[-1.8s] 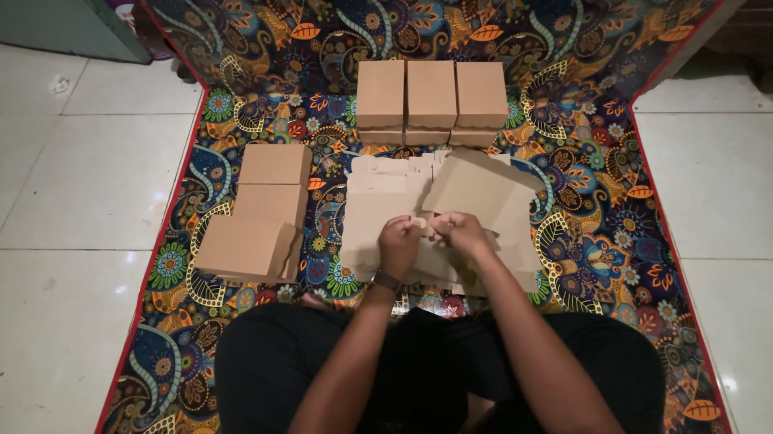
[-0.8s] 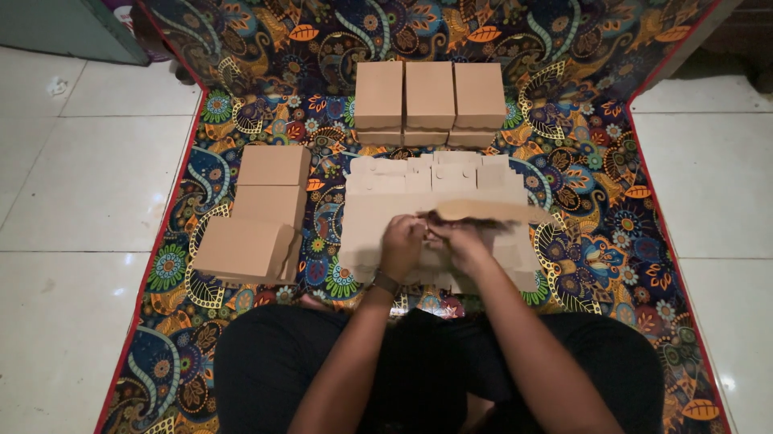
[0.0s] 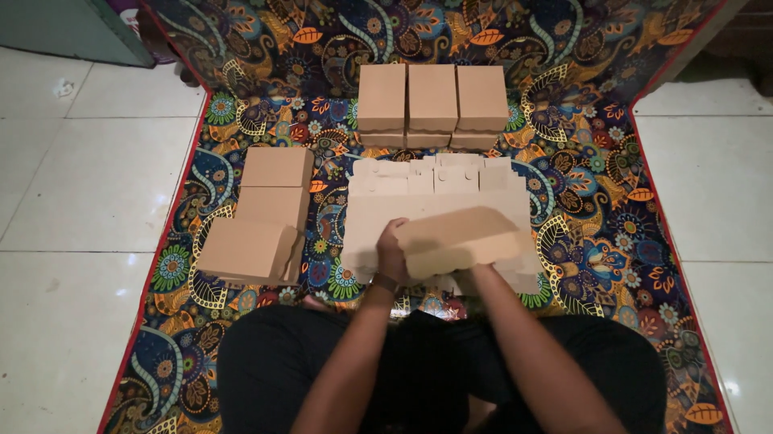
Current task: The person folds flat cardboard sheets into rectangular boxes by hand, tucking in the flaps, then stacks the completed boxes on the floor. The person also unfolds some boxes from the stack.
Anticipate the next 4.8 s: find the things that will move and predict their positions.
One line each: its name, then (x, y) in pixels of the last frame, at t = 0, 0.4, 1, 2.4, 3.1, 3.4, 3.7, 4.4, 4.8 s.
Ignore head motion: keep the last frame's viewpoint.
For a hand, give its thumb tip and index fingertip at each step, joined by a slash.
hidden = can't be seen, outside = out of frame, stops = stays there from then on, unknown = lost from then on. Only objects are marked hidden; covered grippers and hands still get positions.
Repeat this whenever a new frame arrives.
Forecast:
brown cardboard box with scalloped lid: (459, 245) (462, 256) (422, 238) (388, 231) (393, 226) stops
left hand: (399, 223)/(406, 218) (412, 232)/(421, 228) (406, 231)/(398, 243) (393, 218)/(386, 204) (432, 233)/(432, 228) (430, 241)/(432, 235) (422, 238)/(428, 230) (425, 238)/(424, 233) (424, 236)/(422, 235)
right hand: (467, 229)/(473, 217) (466, 219)/(476, 203) (440, 221)/(446, 219) (423, 253)/(416, 221) (434, 237)/(436, 247) (428, 244)/(434, 250) stops

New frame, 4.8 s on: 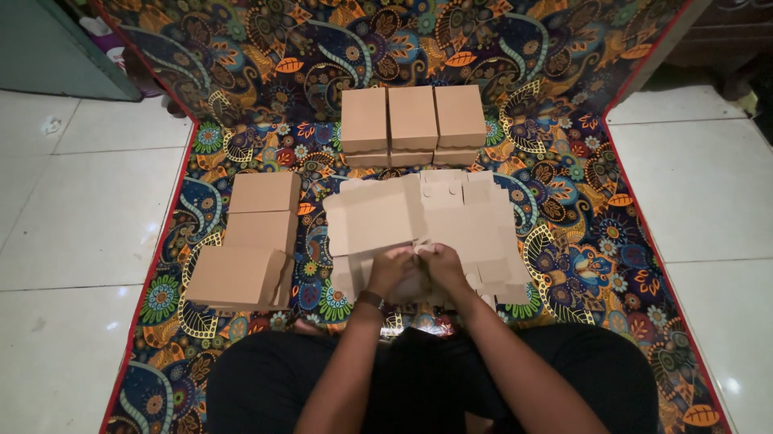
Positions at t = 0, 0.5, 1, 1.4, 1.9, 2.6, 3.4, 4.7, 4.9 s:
brown cardboard box with scalloped lid: (377, 241) (374, 241) (373, 242) (374, 242) (377, 242) (380, 246) (395, 244) (403, 223) (410, 226)
left hand: (408, 250)/(407, 248) (410, 250)/(408, 248) (409, 253)/(409, 250) (406, 253)/(408, 250) (411, 254)/(408, 256) (410, 257)/(415, 263) (390, 234)/(393, 234) (433, 229)/(437, 230) (378, 212)/(374, 200)
right hand: (409, 253)/(420, 264) (413, 255)/(416, 262) (412, 255)/(416, 262) (417, 251)/(419, 256) (416, 257)/(416, 261) (409, 267)/(413, 269) (429, 250)/(430, 255) (448, 241)/(447, 237) (446, 237)/(444, 234)

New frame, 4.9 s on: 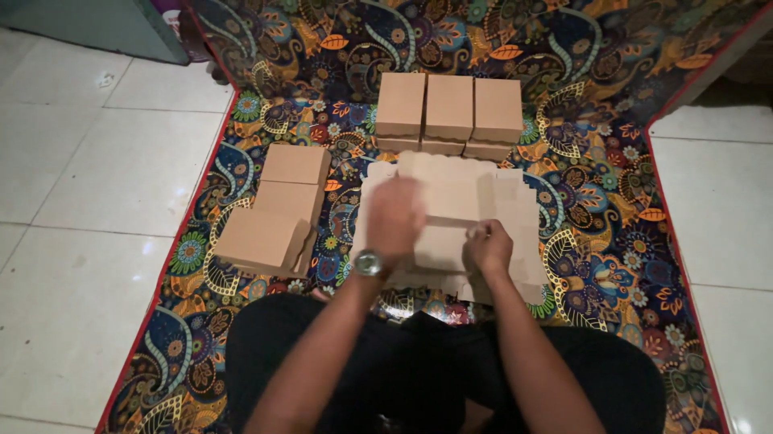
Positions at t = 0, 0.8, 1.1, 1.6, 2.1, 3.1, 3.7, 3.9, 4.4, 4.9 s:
brown cardboard box with scalloped lid: (444, 217) (460, 239) (465, 236) (456, 233) (458, 233) (464, 233) (487, 234) (494, 238) (434, 231) (431, 227)
left hand: (420, 197)/(418, 184) (452, 224)/(449, 217) (447, 219)/(449, 216) (443, 209)/(445, 209) (452, 214)/(452, 214) (455, 211)/(448, 210) (455, 214)/(449, 190) (463, 220)/(461, 198) (392, 191)/(391, 179) (463, 220)/(455, 224)
right hand: (478, 232)/(478, 229) (457, 210)/(458, 215) (474, 210)/(476, 212) (456, 215)/(459, 213) (455, 219)/(458, 223) (458, 221)/(465, 217) (458, 221)/(463, 216) (460, 208)/(458, 234) (480, 210)/(512, 197) (471, 219)/(471, 212)

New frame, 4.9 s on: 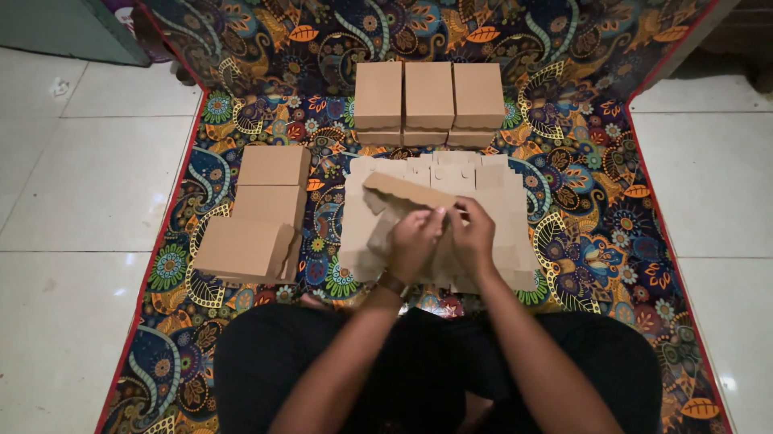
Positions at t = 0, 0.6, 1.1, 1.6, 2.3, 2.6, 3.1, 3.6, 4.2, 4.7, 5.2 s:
brown cardboard box with scalloped lid: (408, 219) (412, 215) (402, 212) (398, 214) (403, 217) (419, 227) (423, 223) (424, 226) (425, 233) (425, 232) (314, 170)
left hand: (439, 210)/(432, 214) (429, 213)/(421, 209) (427, 213)/(433, 206) (423, 212)/(422, 200) (441, 221)/(442, 210) (379, 199)/(377, 207) (380, 213)/(388, 195) (384, 234)/(390, 225) (390, 241)/(411, 225) (415, 247)/(389, 211) (222, 193)/(187, 181)
right hand: (448, 208)/(448, 200) (450, 206)/(450, 202) (434, 212)/(438, 208) (438, 212)/(438, 202) (433, 218)/(438, 212) (458, 213)/(470, 191) (472, 207)/(466, 181) (463, 249)/(457, 234) (463, 261)/(451, 250) (443, 239)/(453, 229) (344, 169)/(358, 162)

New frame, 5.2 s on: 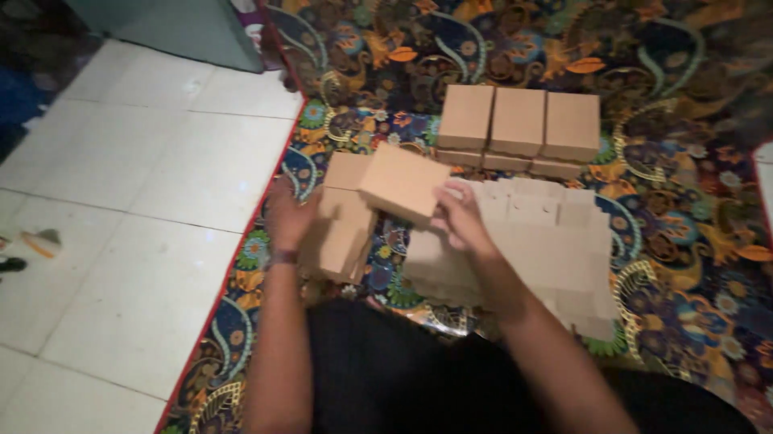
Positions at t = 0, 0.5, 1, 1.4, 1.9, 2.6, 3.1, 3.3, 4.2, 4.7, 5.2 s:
brown cardboard box with scalloped lid: (403, 183) (337, 184) (343, 198) stops
flat die-cut cardboard sheet: (513, 251) (513, 251) (513, 251) (513, 251) (509, 248) (508, 242) (505, 239) (505, 253) (506, 196) (492, 224) (589, 163)
left hand: (323, 192)/(295, 177) (302, 235)/(292, 246) (281, 219)/(248, 212) (453, 243)/(444, 230) (437, 265)/(423, 260) (445, 239)/(438, 235) (421, 239)/(415, 227) (424, 240)/(417, 240) (374, 178)/(383, 155) (470, 255)/(449, 235) (517, 174)/(505, 143)
right hand: (433, 186)/(446, 181) (354, 193)/(373, 190) (408, 234)/(411, 216) (571, 280)/(580, 282) (568, 278)/(595, 276) (594, 255)/(597, 265) (599, 270)/(607, 276) (610, 262)/(617, 271) (624, 242)/(624, 243) (543, 274)/(549, 274) (673, 215)/(688, 227)

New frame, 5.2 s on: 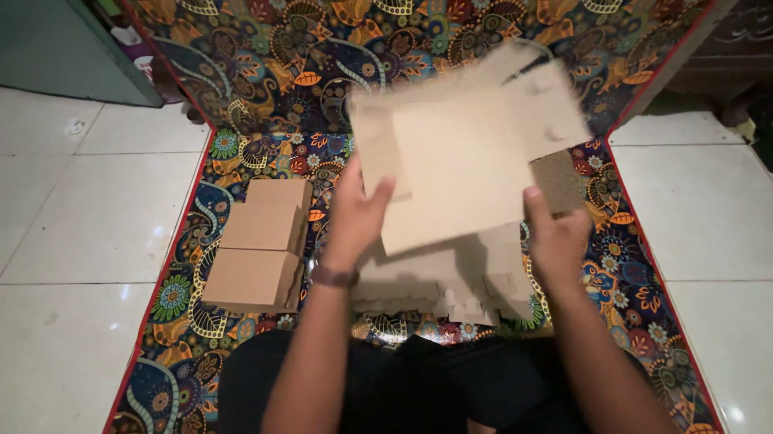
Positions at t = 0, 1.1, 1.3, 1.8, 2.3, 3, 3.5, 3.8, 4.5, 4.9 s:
flat die-cut cardboard sheet: (459, 157) (420, 214) (421, 215) (425, 211) (431, 221) (427, 225) (422, 228) (428, 231) (427, 233) (430, 245)
left hand: (393, 174)/(382, 148) (393, 278)/(395, 258) (401, 281)/(400, 265) (407, 268)/(397, 250) (400, 256)/(384, 248) (408, 279)/(407, 251) (411, 279)/(403, 256) (401, 259)/(398, 254) (400, 244)/(403, 260) (409, 254)/(400, 257)
right hand: (528, 191)/(545, 200) (445, 271)/(436, 266) (433, 304)/(440, 282) (438, 278)/(440, 276) (450, 257)/(468, 253) (445, 283)/(442, 265) (442, 282)/(439, 262) (446, 263)/(457, 255) (452, 241)/(452, 244) (447, 257)/(458, 253)

